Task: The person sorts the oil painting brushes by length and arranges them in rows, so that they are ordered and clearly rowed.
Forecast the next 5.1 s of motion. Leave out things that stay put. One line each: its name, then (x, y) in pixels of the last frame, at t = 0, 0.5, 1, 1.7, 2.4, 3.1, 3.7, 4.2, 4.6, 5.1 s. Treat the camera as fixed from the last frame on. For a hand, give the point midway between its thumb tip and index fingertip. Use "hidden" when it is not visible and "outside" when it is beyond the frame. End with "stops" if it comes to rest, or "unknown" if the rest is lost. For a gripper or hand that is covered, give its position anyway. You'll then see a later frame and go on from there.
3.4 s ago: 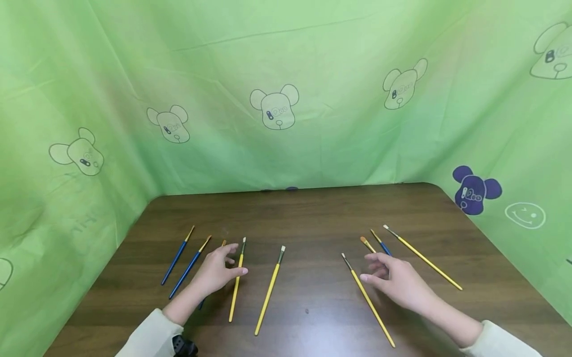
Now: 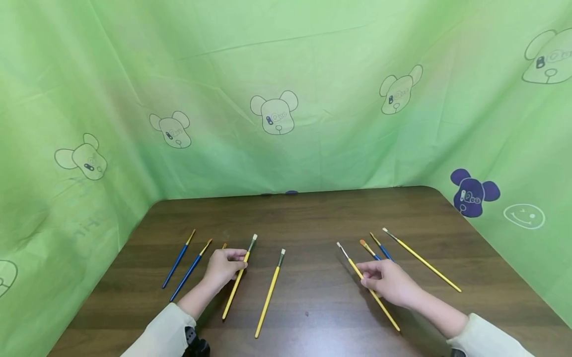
yellow-handled paintbrush: (240, 277) (252, 261) (272, 247) (298, 230) (303, 224) stops
thin yellow-handled paintbrush: (368, 286) (355, 263) (342, 245) (325, 226) (318, 223) stops
left hand: (262, 259) (271, 244) (290, 231) (314, 217) (319, 213) stops
right hand: (373, 275) (364, 253) (352, 235) (339, 219) (332, 217) stops

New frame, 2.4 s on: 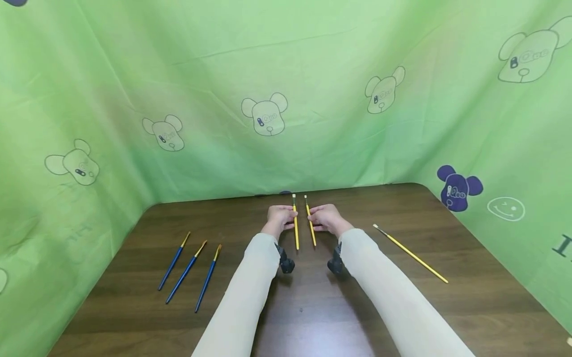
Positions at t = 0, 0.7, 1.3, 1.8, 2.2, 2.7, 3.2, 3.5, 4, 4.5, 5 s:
right hand: (324, 214) (323, 215) (324, 216) (324, 216) (324, 216) (324, 216) (323, 216) (324, 217) (325, 214) (339, 207) (362, 206)

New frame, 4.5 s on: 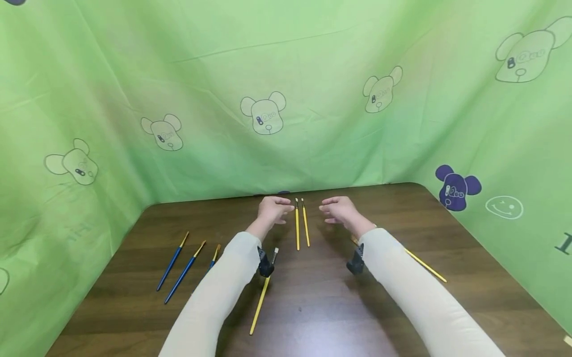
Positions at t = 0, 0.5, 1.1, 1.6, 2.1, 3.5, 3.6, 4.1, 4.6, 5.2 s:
yellow-handled paintbrush: (412, 255) (412, 255) (412, 255) (412, 255) (412, 255) (402, 244) stops
left hand: (308, 205) (303, 217) (286, 244) (282, 266) (283, 269) (286, 272) (286, 273) (286, 274) (284, 273) (281, 271)
right hand: (337, 206) (359, 204) (390, 215) (414, 230) (419, 237) (413, 245) (413, 245) (416, 246) stops

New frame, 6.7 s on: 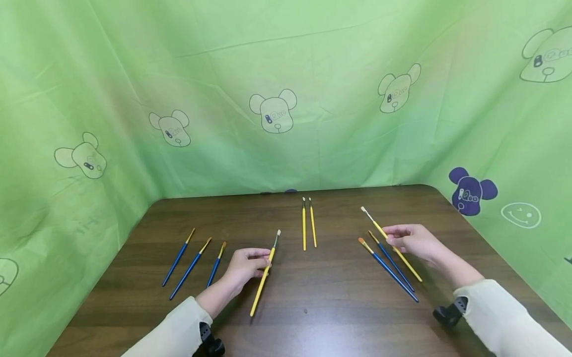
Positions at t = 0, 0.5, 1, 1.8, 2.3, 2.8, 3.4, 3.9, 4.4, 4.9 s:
wide yellow-handled paintbrush: (265, 273) (265, 268) (267, 259) (268, 235) (274, 228) (276, 226) (277, 226) (278, 226) (283, 225) (284, 225)
yellow-handled paintbrush: (391, 244) (375, 240) (354, 236) (336, 230) (331, 225) (328, 224) stops
left hand: (286, 258) (284, 254) (284, 246) (284, 226) (290, 220) (293, 218) (295, 219) (296, 221) (300, 219) (301, 218)
right hand: (400, 236) (383, 232) (365, 228) (350, 223) (345, 219) (342, 218) stops

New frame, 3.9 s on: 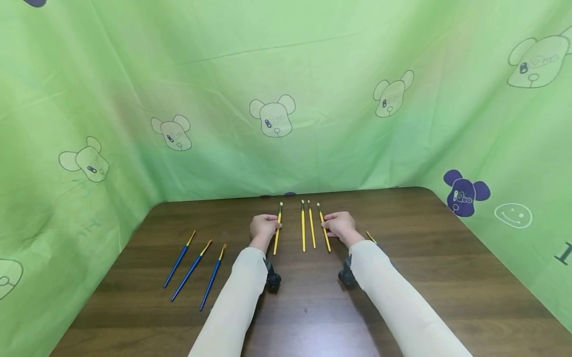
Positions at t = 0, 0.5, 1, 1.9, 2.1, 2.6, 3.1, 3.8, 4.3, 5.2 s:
wide yellow-handled paintbrush: (278, 228) (283, 227) (284, 227) (287, 225) stops
right hand: (338, 222) (337, 221) (336, 220) (336, 219) (336, 219) (336, 219) (336, 219) (336, 220) (338, 220) (351, 218)

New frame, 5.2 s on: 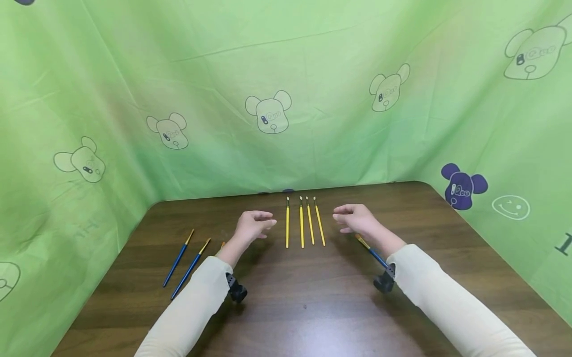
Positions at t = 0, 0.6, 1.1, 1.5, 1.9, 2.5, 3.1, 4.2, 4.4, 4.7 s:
blue-handled flat paintbrush: (223, 245) (223, 245) (223, 245) (223, 245) (223, 245) (223, 245) (212, 275) stops
thin blue-handled paintbrush: (381, 246) (381, 246) (381, 246) (381, 246) (381, 246) (381, 246) (388, 248) (397, 251) (396, 251) (395, 246)
left hand: (289, 218) (271, 231) (255, 243) (239, 249) (232, 254) (232, 260) (233, 262) (232, 262) stops
right hand: (348, 214) (364, 219) (382, 229) (396, 234) (402, 240) (399, 243) (395, 247) (399, 247) (400, 246) (402, 243)

